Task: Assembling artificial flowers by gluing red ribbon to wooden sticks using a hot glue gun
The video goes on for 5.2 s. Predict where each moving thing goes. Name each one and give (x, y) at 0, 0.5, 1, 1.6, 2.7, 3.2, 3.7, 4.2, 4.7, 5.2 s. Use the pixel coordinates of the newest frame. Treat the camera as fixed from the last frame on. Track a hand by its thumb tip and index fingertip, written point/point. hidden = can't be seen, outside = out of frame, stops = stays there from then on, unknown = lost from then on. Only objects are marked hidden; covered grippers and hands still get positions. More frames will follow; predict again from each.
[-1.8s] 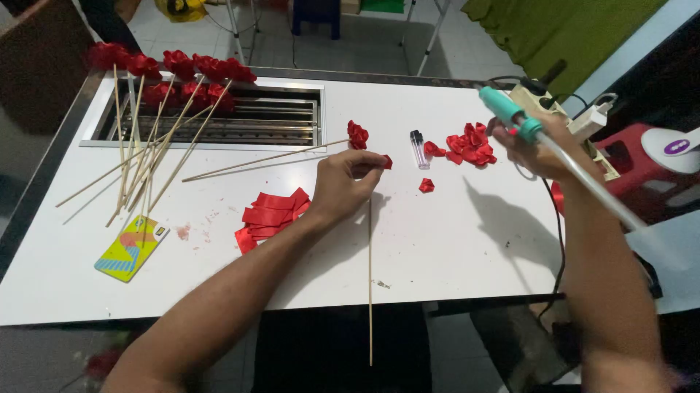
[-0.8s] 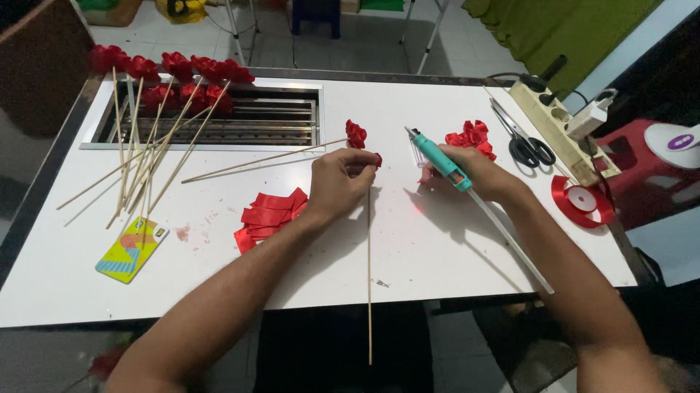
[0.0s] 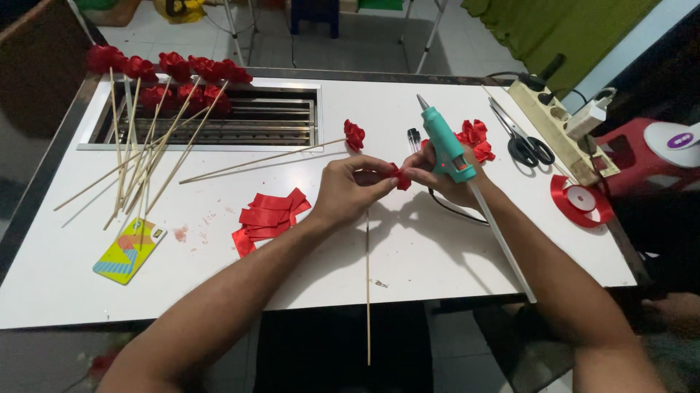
teal hot glue gun: (446, 145) (442, 147) (458, 145) (441, 154) (430, 158) (424, 166) (441, 150) (442, 151) (434, 157) (431, 162)
red ribbon petal cluster: (393, 170) (392, 166) (376, 150) (380, 155) (379, 154) (374, 153) (378, 158) (398, 179) stops
folded red ribbon petal: (404, 181) (398, 180) (409, 196) (409, 196) (409, 196) (410, 196) (412, 181) (407, 187) (403, 188) hidden
left hand: (398, 184)/(393, 167) (394, 176)/(393, 163) (374, 160)/(375, 148) (379, 162)/(380, 150) (377, 161)/(377, 148) (368, 159)/(372, 148) (373, 166)/(376, 155) (391, 186)/(398, 176) (393, 189)/(398, 178) (397, 186)/(390, 165)
right hand: (404, 173)/(428, 164) (401, 180)/(424, 167) (449, 149)/(439, 162) (437, 158)/(439, 183) (420, 194)/(416, 170) (415, 199)/(412, 182) (420, 180)/(435, 173) (413, 188)/(427, 175) (401, 184)/(407, 173) (402, 183)/(408, 181)

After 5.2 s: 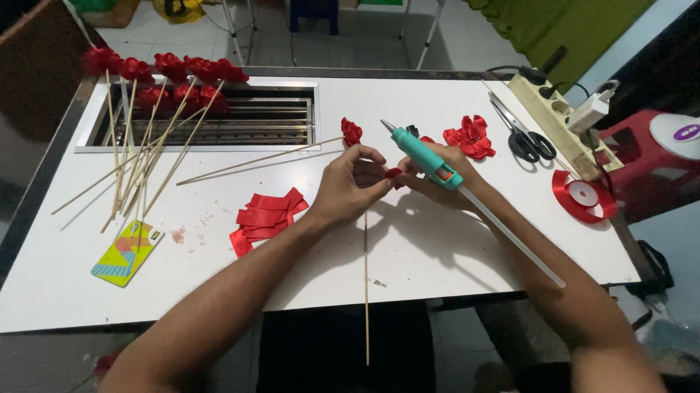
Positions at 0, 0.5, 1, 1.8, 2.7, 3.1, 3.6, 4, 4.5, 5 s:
teal hot glue gun: (427, 158) (421, 157) (426, 152) (438, 130) (441, 147) (424, 158) (417, 160) (418, 160) (429, 158) (449, 161)
red ribbon petal cluster: (393, 177) (388, 168) (385, 169) (383, 159) (370, 153) (366, 151) (368, 151) (367, 151) (364, 146) (365, 145)
folded red ribbon petal: (427, 141) (427, 141) (425, 143) (424, 146) (404, 181) stops
left hand: (393, 183)/(386, 161) (389, 173)/(380, 151) (382, 167)/(381, 150) (376, 162)/(380, 149) (365, 159)/(364, 147) (364, 155)/(347, 135) (364, 156)/(347, 134) (362, 154)/(347, 133) (361, 151)/(344, 130) (361, 148)/(347, 131)
right hand: (398, 180)/(403, 178) (394, 175)/(402, 171) (399, 177)/(400, 162) (426, 157)/(437, 148) (437, 156)/(438, 169) (426, 161)/(433, 182) (420, 163)/(432, 182) (421, 160)/(432, 180) (420, 163)/(445, 172) (461, 198)/(463, 163)

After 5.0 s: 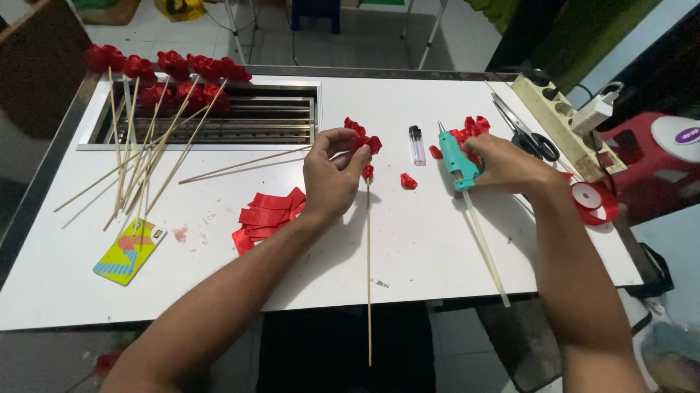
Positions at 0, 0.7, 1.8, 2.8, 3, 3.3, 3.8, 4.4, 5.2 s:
teal hot glue gun: (457, 162) (475, 176) stops
red ribbon petal cluster: (369, 144) (373, 150) (387, 156) (389, 157) (389, 157) (388, 157) (397, 158) (389, 161) (371, 137)
folded red ribbon petal: (408, 181) (408, 181) (400, 163) (397, 160) (394, 160) hidden hidden hidden hidden
wooden stick with red ribbon bud: (369, 267) (369, 267) (369, 267) (369, 267) (369, 267) (369, 267) (369, 267) (369, 267) (411, 255)
left hand: (365, 147)/(351, 131) (368, 151)/(359, 135) (380, 163)/(386, 150) (389, 164)/(387, 150) (386, 165)/(386, 151) (386, 168)/(389, 156) (397, 176)/(382, 136) (382, 165)/(385, 148) (358, 148)/(369, 138)
right hand: (465, 198)/(467, 164) (422, 181)/(411, 167) (405, 165)/(399, 157) (398, 170)/(398, 152) (394, 172)/(395, 152) (393, 169)/(389, 159) (400, 159)/(391, 152) (394, 166)/(390, 154) (377, 213)/(380, 204)

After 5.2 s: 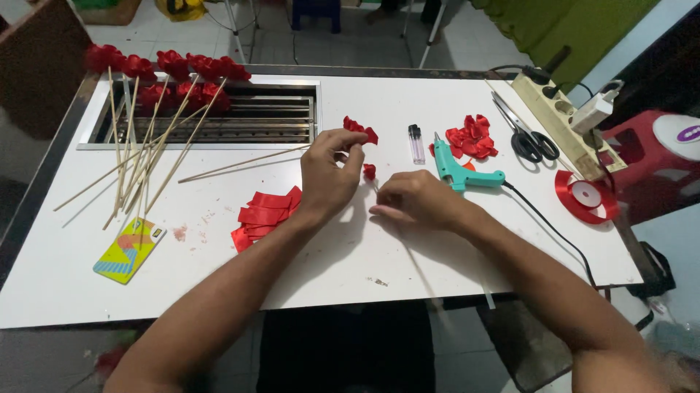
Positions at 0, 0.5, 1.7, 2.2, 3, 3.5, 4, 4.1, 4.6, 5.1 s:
red ribbon petal cluster: (369, 135) (369, 134) (399, 232) (402, 245) (398, 269) (391, 277) (394, 273) (393, 271) (388, 278) (389, 283)
wooden stick with red ribbon bud: (409, 253) (432, 198) (392, 277) (387, 285) (384, 302) (378, 318) (378, 318) (378, 316) (370, 311) (373, 312)
left hand: (356, 146)/(366, 136) (364, 141)/(363, 125) (387, 243)/(392, 224) (381, 256)/(388, 235) (388, 289)/(386, 254) (389, 285)/(380, 265) (389, 283)/(383, 254) (389, 283)/(381, 253) (386, 283)/(379, 259) (387, 287)/(374, 265)
right hand: (375, 211)/(379, 203) (421, 154)/(423, 125) (394, 268)/(387, 252) (394, 277)/(390, 267) (389, 295)/(388, 282) (377, 302)/(372, 305) (380, 308)/(384, 294) (382, 307)/(401, 295) (410, 276)/(412, 244) (402, 286)/(399, 282)

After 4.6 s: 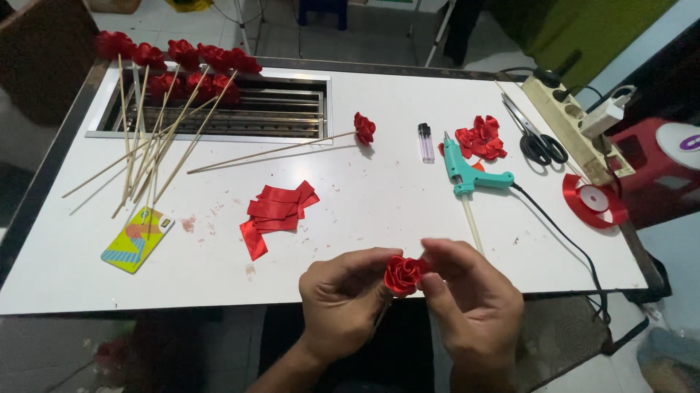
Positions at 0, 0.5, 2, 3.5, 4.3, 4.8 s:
red ribbon petal cluster: (404, 276) (405, 281) (398, 286) (406, 312) (408, 311) (408, 304)
wooden stick with red ribbon bud: (386, 308) (389, 309) (387, 312) (392, 330) stops
left hand: (402, 281)/(395, 257) (403, 285)/(390, 262) (397, 289)/(386, 263) (404, 311)/(381, 284) (404, 318)/(386, 298) (406, 313)/(385, 299)
right hand: (426, 275)/(427, 243) (420, 285)/(416, 280) (415, 294)/(418, 287) (406, 314)/(408, 304) (417, 314)/(423, 307) (415, 312)/(424, 299)

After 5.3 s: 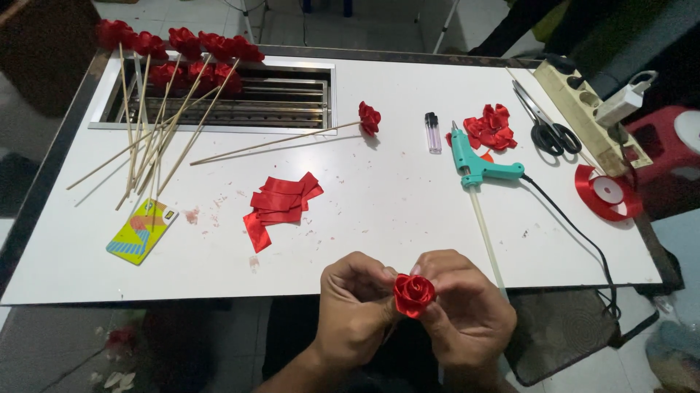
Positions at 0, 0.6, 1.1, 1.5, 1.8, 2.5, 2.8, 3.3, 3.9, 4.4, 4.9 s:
teal hot glue gun: (471, 165) (471, 165) (471, 165) (471, 165) (471, 165) (471, 165) (471, 165) (471, 165) (504, 169) (564, 188) (467, 279)
red ribbon petal cluster: (413, 295) (409, 265) (412, 264) (416, 263) (408, 253) (410, 249) (404, 242) (377, 224) stops
wooden stick with red ribbon bud: (395, 323) (394, 310) (393, 310) (397, 308) (395, 306) (393, 305) (387, 300) (376, 303) stops
left hand: (406, 306)/(387, 283) (400, 282)/(401, 254) (400, 282)/(401, 254) (412, 284)/(408, 257) (406, 277)/(401, 251) (405, 266)/(410, 250) (394, 256)/(400, 247) (374, 236)/(380, 229) (373, 231)/(376, 226) (375, 232)/(377, 226) (378, 235)/(383, 227)
right hand: (424, 305)/(430, 290) (417, 274)/(425, 272) (415, 272)/(434, 271) (415, 265)/(420, 251) (417, 262)/(418, 256) (418, 253)/(413, 256) (407, 251)/(415, 253) (504, 198)/(494, 158) (502, 188)/(501, 188) (531, 195)/(525, 193) (466, 291)/(448, 277)

